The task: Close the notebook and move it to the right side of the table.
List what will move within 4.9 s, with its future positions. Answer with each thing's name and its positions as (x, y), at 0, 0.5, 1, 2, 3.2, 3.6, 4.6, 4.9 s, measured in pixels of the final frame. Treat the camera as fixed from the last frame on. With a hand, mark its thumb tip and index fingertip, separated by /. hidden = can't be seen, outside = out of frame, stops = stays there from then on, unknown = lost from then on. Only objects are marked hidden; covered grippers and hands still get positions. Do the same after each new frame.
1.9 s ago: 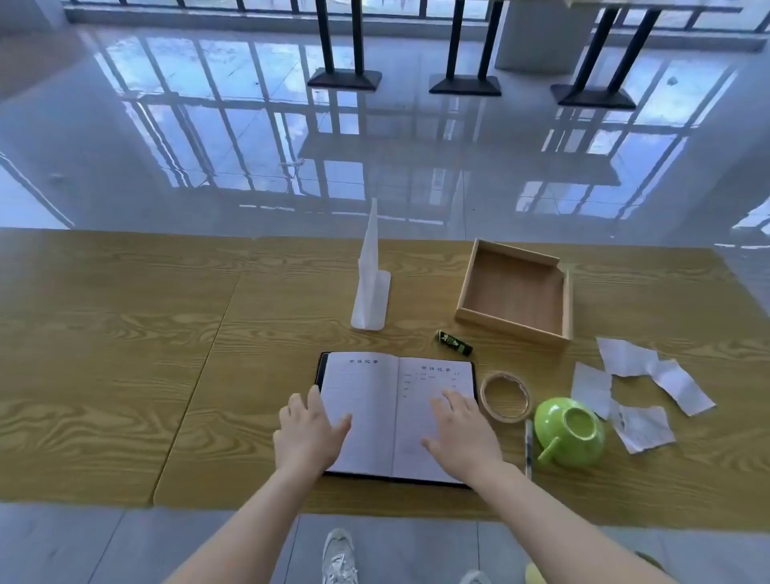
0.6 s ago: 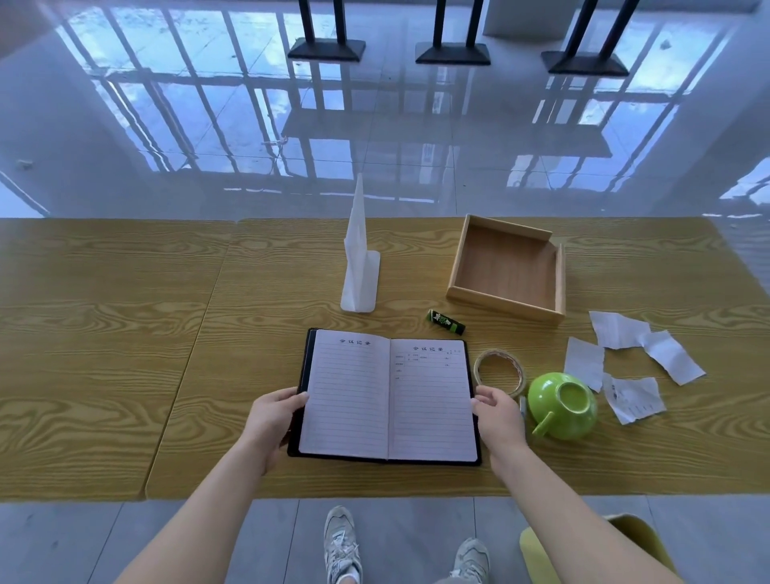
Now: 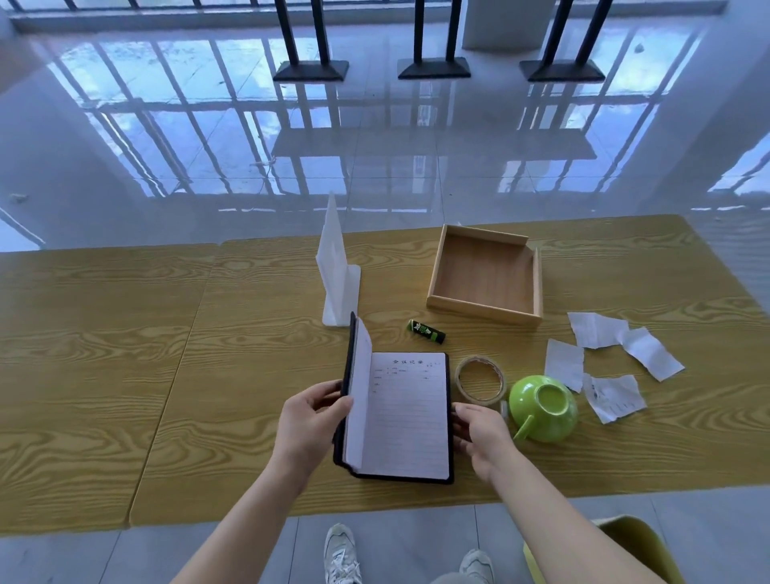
black notebook: (392, 413) (411, 407) (414, 410) (411, 414) (405, 412) (403, 411) (385, 411) (371, 416)
pen: (504, 412) (504, 412) (504, 412) (503, 429) (491, 432) (487, 434) (414, 400) (374, 404)
left hand: (350, 400)/(350, 384) (430, 411)/(426, 399) (440, 483)/(434, 425) (414, 481)/(416, 419) (447, 435)/(417, 396) (436, 428)/(423, 409) (326, 400)/(349, 372) (320, 409)/(335, 376)
right hand: (457, 409)/(448, 407) (458, 408)/(444, 408) (450, 415)/(436, 415) (496, 455)/(506, 463) (490, 445)/(493, 455) (485, 449)/(490, 462) (416, 415)/(415, 424) (374, 415)/(375, 425)

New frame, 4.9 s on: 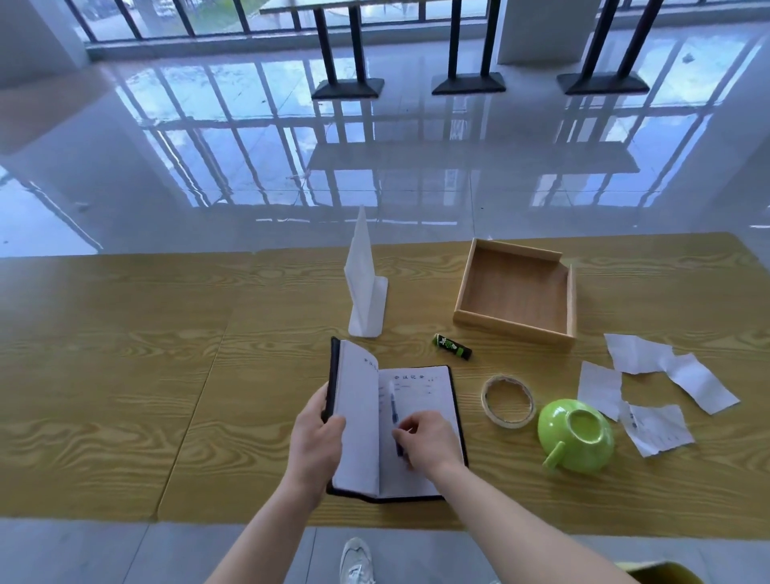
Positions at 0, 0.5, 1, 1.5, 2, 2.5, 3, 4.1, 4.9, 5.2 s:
black notebook: (391, 430) (407, 429) (428, 427) (427, 428) (426, 430) (423, 430) (427, 433) (575, 372) (747, 360) outside
left hand: (341, 419)/(358, 387) (369, 420)/(386, 384) (426, 425)/(428, 407) (463, 432)/(455, 421) (421, 449)/(414, 417) (407, 447)/(384, 433) (407, 454)/(387, 425) (540, 383)/(521, 361) (697, 369)/(666, 346) (765, 384)/(745, 358)
right hand: (395, 429)/(395, 439) (410, 434)/(397, 423) (481, 438)/(470, 428) (480, 431)/(464, 439) (456, 447)/(463, 431) (458, 444)/(465, 435) (459, 449)/(465, 440) (600, 398)/(598, 402) (767, 405)/(759, 407) outside

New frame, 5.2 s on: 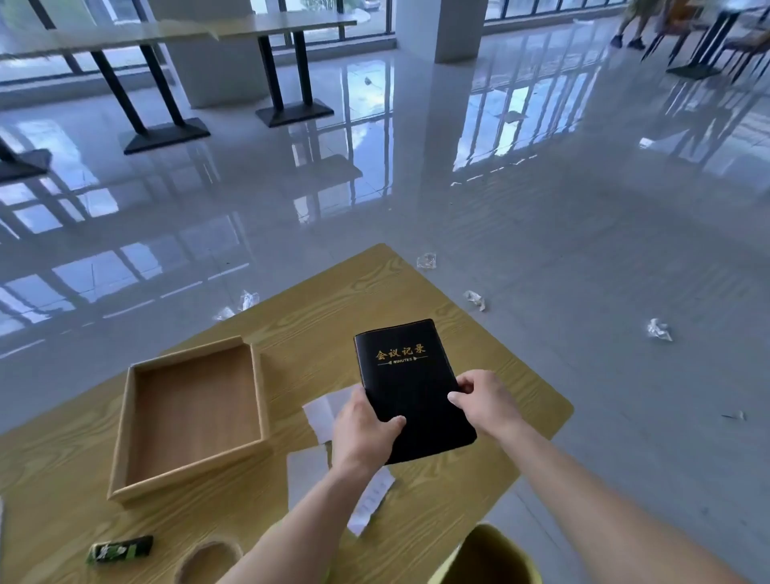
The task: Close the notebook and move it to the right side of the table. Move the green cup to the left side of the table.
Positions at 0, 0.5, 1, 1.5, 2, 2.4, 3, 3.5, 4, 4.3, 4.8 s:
black notebook: (413, 389) (453, 363) (467, 359) (467, 359) (455, 352) (454, 348) stops
left hand: (401, 414)/(383, 396) (450, 386)/(428, 374) (471, 379)/(461, 370) (466, 383)/(464, 375) (454, 372)/(450, 364) (452, 369)/(447, 363) (413, 371)/(404, 355) (336, 388)/(325, 374) (234, 487)/(202, 450) outside/(239, 561) outside
right hand: (453, 395)/(453, 400) (489, 360)/(488, 359) (500, 351)/(498, 345) (501, 351)/(499, 342) (488, 343)/(485, 336) (488, 338)/(483, 335) (474, 336)/(476, 317) (393, 361)/(394, 334) (281, 445)/(278, 410) (261, 543)/(254, 506) (278, 542)/(270, 513)

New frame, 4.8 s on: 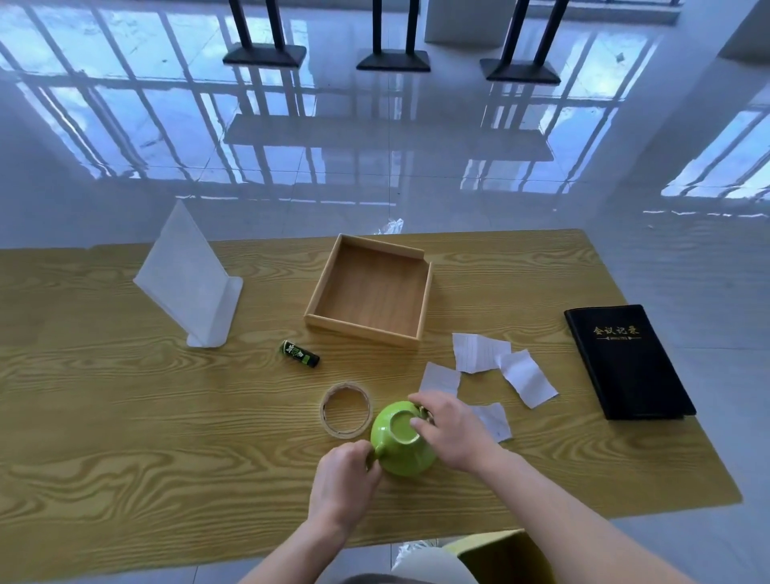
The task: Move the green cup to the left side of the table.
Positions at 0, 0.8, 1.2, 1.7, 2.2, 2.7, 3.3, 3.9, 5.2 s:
green cup: (403, 438) (296, 423) (269, 414) (262, 412) (260, 412) (265, 407) (201, 400) (85, 373) (4, 424)
left hand: (375, 463)/(366, 475) (260, 454)/(272, 456) (245, 459)/(265, 457) (215, 456)/(226, 447) (148, 429)/(128, 398) (147, 430)/(127, 399) (140, 431)/(130, 400) (44, 425)/(32, 396) outside
right hand: (412, 416)/(409, 393) (296, 382)/(289, 381) (256, 373)/(255, 380) (288, 374)/(291, 367) (246, 447)/(274, 447) (260, 440)/(269, 445) (213, 421)/(220, 420) (95, 389)/(102, 388) outside/(17, 448)

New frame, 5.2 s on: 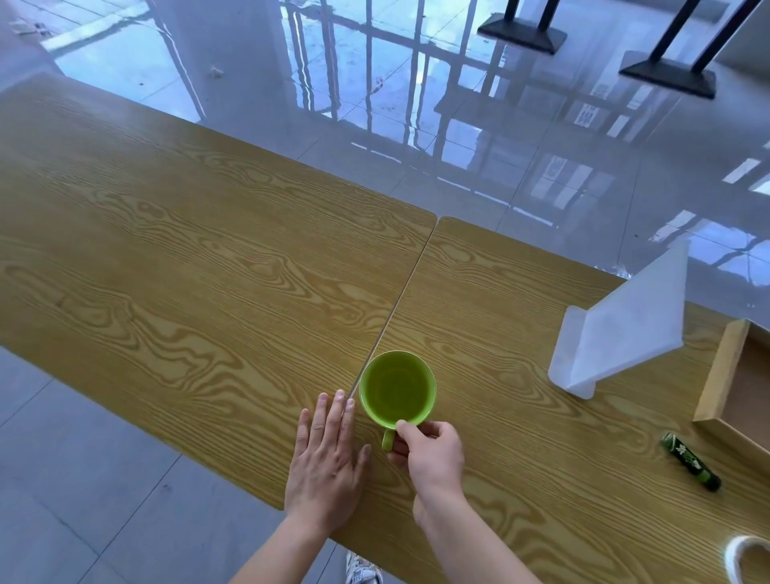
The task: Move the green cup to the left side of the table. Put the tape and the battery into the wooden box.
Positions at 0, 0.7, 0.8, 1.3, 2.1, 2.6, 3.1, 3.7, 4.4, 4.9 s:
green cup: (397, 390) (394, 387) (395, 387) (412, 387) stops
roll of tape: (751, 562) (751, 562) (751, 562) (751, 562) (751, 562) (751, 562) (739, 533) (654, 414) (675, 409) (675, 409)
black and green battery: (692, 461) (692, 461) (692, 461) (692, 461) (692, 461) (692, 461) (692, 461) (649, 366) (678, 359) (678, 359)
shallow wooden box: (741, 391) (741, 391) (741, 391) (741, 391) (741, 391) (741, 391) (741, 391) (741, 391) outside (758, 419)
left hand: (365, 447)/(347, 404) (366, 445)/(349, 402) (366, 445)/(348, 402) (396, 476)/(404, 438) (598, 513)/(611, 478) (632, 450)/(596, 422) (648, 381)/(599, 343) (630, 369)/(626, 378) (629, 369)/(642, 373) (605, 372)/(611, 376)
right hand: (401, 422)/(410, 424) (397, 420)/(408, 421) (400, 422)/(409, 424) (465, 436)/(476, 423) (685, 550)/(702, 529) outside (713, 540)/(750, 478) (626, 418)/(649, 379) outside outside

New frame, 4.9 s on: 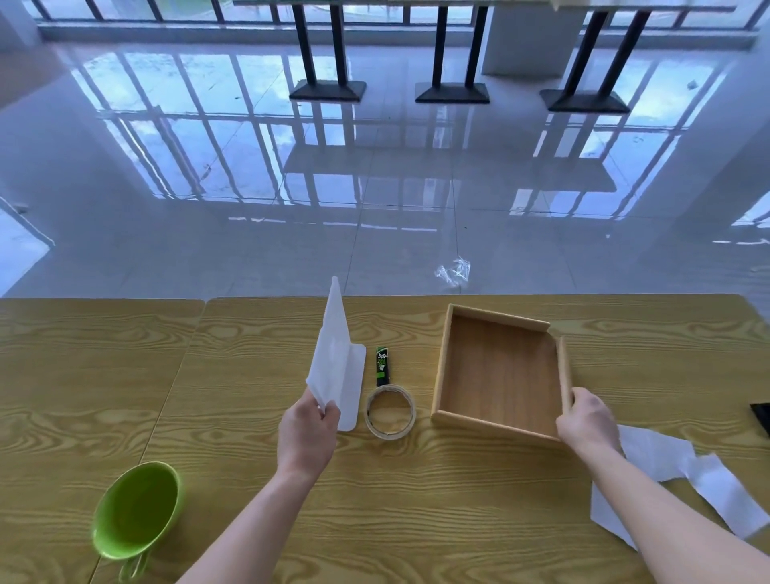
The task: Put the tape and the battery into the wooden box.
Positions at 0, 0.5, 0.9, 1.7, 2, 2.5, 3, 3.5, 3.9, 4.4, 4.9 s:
roll of tape: (390, 412) (359, 419) (318, 411) (257, 392) (250, 385) stops
black and green battery: (383, 366) (377, 367) (339, 362) (280, 351) (274, 346) stops
shallow wooden box: (502, 373) (452, 388) (411, 376) (342, 354) (331, 349) (302, 355) stops
white acrylic sign stand: (333, 356) (318, 361) (270, 357) (211, 333) (209, 325) (204, 325) (195, 324) (188, 319) (190, 314) (188, 320) (188, 320)
left hand: (327, 404)/(328, 408) (299, 409)/(299, 422) (256, 405)/(258, 413) (193, 377)/(194, 384) (186, 365)/(192, 363) (190, 360)/(189, 359) (174, 358)/(169, 367) (163, 352)/(168, 356) (167, 347)/(167, 352) (179, 381)/(151, 378) (247, 395)/(245, 388)
right hand: (571, 419)/(571, 404) (526, 419)/(521, 389) (482, 403)/(479, 375) (412, 375)/(411, 351) (402, 370)/(404, 346) (382, 361)/(391, 335) (216, 290)/(222, 256) (200, 287)/(183, 268) (201, 283)/(186, 263) (244, 309)/(247, 299) (273, 337)/(270, 330)

